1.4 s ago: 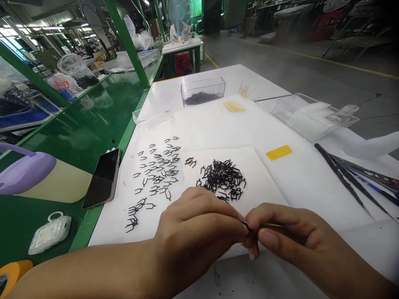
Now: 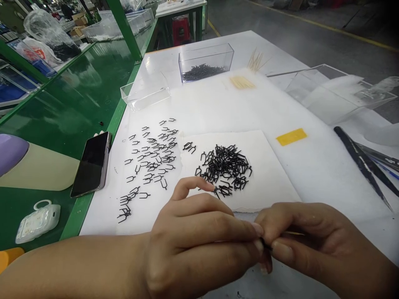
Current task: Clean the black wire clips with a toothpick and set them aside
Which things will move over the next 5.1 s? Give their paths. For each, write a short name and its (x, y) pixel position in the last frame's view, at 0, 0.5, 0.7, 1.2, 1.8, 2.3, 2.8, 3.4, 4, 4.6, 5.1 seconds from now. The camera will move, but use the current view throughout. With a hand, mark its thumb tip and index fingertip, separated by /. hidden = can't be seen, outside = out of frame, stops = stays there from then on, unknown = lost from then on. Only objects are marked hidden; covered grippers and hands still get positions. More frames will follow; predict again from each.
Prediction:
wooden toothpick: hidden (289, 232) (291, 231) (290, 230) hidden hidden hidden hidden (288, 228) (279, 229) (277, 227)
black wire clip: (265, 244) (263, 242) (263, 239) (263, 240) (262, 242) (262, 243) (262, 241) (262, 244) (256, 232) (256, 237) (256, 236)
left hand: (251, 242)/(260, 252) (250, 241)/(258, 250) (259, 234)/(263, 248) (255, 235)/(259, 248) (251, 237)/(253, 248) (249, 230)/(255, 245) (239, 229)/(257, 248) (237, 231)/(258, 250) (250, 224)/(260, 232) (250, 230)/(256, 241) (245, 228)/(254, 239)
right hand: (265, 251)/(271, 257) (258, 243)/(265, 250) (256, 242)/(265, 246) (255, 237)/(262, 243) (256, 240)/(259, 244) (257, 241)/(262, 247) (260, 246)/(263, 250) (258, 247)/(265, 253) (252, 232)/(248, 236) (248, 239)/(246, 240) (247, 239)/(248, 240)

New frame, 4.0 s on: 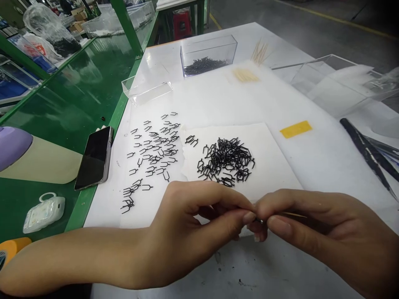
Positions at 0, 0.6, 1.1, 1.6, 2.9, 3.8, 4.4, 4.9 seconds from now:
wooden toothpick: (293, 215) (284, 217) (282, 215) hidden (273, 180) (248, 191) (249, 192) (266, 189)
black wire clip: (260, 220) (260, 225) (260, 224) (248, 215) (235, 194) (235, 194) (234, 195) (239, 195)
left hand: (254, 212)/(265, 219) (254, 218)/(261, 227) (249, 216)/(258, 226) (242, 209)/(249, 216) (237, 190)/(229, 195) (233, 193)/(231, 200) (234, 192)/(232, 198) (240, 204)/(235, 204)
right hand: (256, 220)/(252, 224) (252, 227)/(250, 228) (251, 227)/(252, 228) unknown

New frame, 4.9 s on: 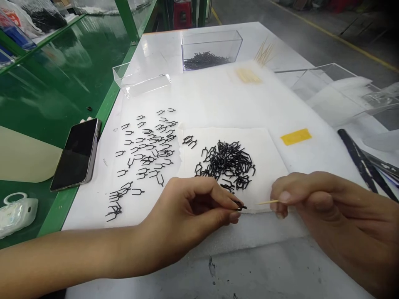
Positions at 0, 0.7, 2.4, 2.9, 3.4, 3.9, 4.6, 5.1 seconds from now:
wooden toothpick: (271, 202) (260, 204) (274, 193) (290, 197) (296, 212) (295, 212) (302, 194) (307, 180)
black wire clip: (241, 208) (242, 207) (181, 127) hidden hidden hidden hidden hidden
black wire clip: hidden hidden hidden hidden hidden hidden (204, 182) (261, 202)
left hand: (242, 218)/(237, 218) (243, 215)/(242, 216) (178, 130)/(181, 125) (109, 102)/(115, 104) (103, 130)/(79, 108) (102, 131)/(89, 105) (199, 180)/(200, 179) (260, 196)/(254, 200)
right hand: (304, 194)/(282, 204) (286, 175)/(256, 181) (305, 180)/(286, 191) (333, 182)/(306, 199) (341, 195)/(309, 216) (347, 199)/(311, 216) (339, 188)/(303, 201) (351, 182)/(301, 196)

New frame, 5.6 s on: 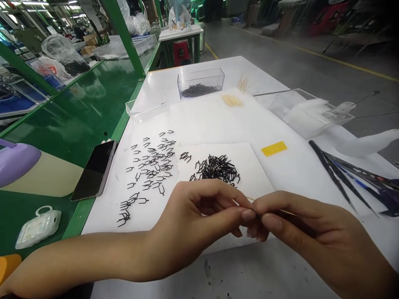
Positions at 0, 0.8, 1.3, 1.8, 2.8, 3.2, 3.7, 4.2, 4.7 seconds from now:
wooden toothpick: (254, 201) (280, 217) (279, 218) (280, 217) (281, 219) (260, 190) (279, 215) (278, 215) (276, 215)
black wire clip: (258, 217) (261, 226) (260, 227) (259, 226) (260, 229) (253, 219) (259, 221) (259, 223) (257, 225)
left hand: (256, 216)/(262, 217) (260, 223)/(258, 223) (264, 235)/(256, 228) (268, 239)/(260, 226) (269, 245)/(260, 229) (250, 224)/(255, 223) (246, 223)/(262, 240) (239, 221)/(256, 233) (239, 221)/(254, 225)
right hand: (252, 211)/(245, 219) (251, 224)/(253, 234) (251, 226)/(254, 237) (251, 223)/(251, 235) (249, 226)/(251, 236) (256, 201)/(252, 203) (251, 212)/(247, 218) (254, 227)/(252, 232) (251, 224)/(254, 230)

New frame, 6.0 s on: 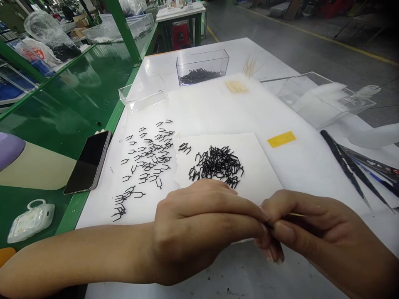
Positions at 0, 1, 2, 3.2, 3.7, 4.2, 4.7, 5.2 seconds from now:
black wire clip: (269, 227) (271, 228) (271, 228) (270, 229) (271, 232) (270, 232) (265, 226) (266, 220)
left hand: (254, 220)/(267, 233) (259, 218)/(269, 235) (254, 219)/(267, 230) (249, 219)/(265, 233) (240, 224)/(264, 237) (241, 228)/(263, 238) (239, 218)/(257, 229) (249, 217)/(259, 229)
right hand: (261, 224)/(255, 232) (266, 230)/(270, 235) (263, 227)/(269, 235) (260, 227)/(266, 238) (269, 232)/(273, 243) (266, 232)/(271, 234) (257, 226)/(265, 231) (266, 223)/(269, 231)

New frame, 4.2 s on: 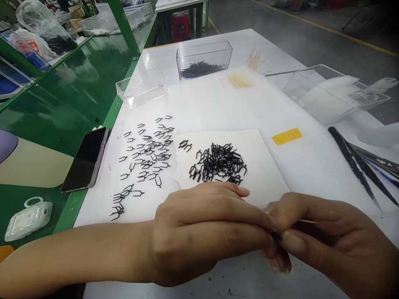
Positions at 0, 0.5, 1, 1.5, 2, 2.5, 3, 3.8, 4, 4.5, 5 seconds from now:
wooden toothpick: (303, 220) (300, 216) (306, 220) (308, 224) (314, 229) (311, 228) (302, 224) (277, 198) (276, 198) (277, 196) (283, 204)
black wire clip: (277, 237) (272, 231) (272, 224) (269, 223) (269, 225) (266, 226) (265, 228) (244, 198) (244, 197) (259, 211) (268, 216)
left hand: (246, 233)/(270, 243) (243, 222)/(263, 233) (253, 220)/(266, 233) (256, 220)/(256, 241) (267, 233)/(257, 243) (266, 234)/(255, 242) (265, 232)/(256, 233) (280, 214)/(240, 206) (274, 220)/(238, 207) (255, 217)/(256, 215) (247, 218)/(272, 216)
right hand: (273, 237)/(278, 239) (263, 229)/(272, 235) (273, 228)/(277, 236) (267, 228)/(271, 230) (267, 232)/(271, 236) (269, 228)/(273, 234) (262, 232)/(269, 235) (267, 208)/(258, 211) (261, 204)/(254, 207) (262, 206)/(257, 205) (262, 226)/(265, 211)

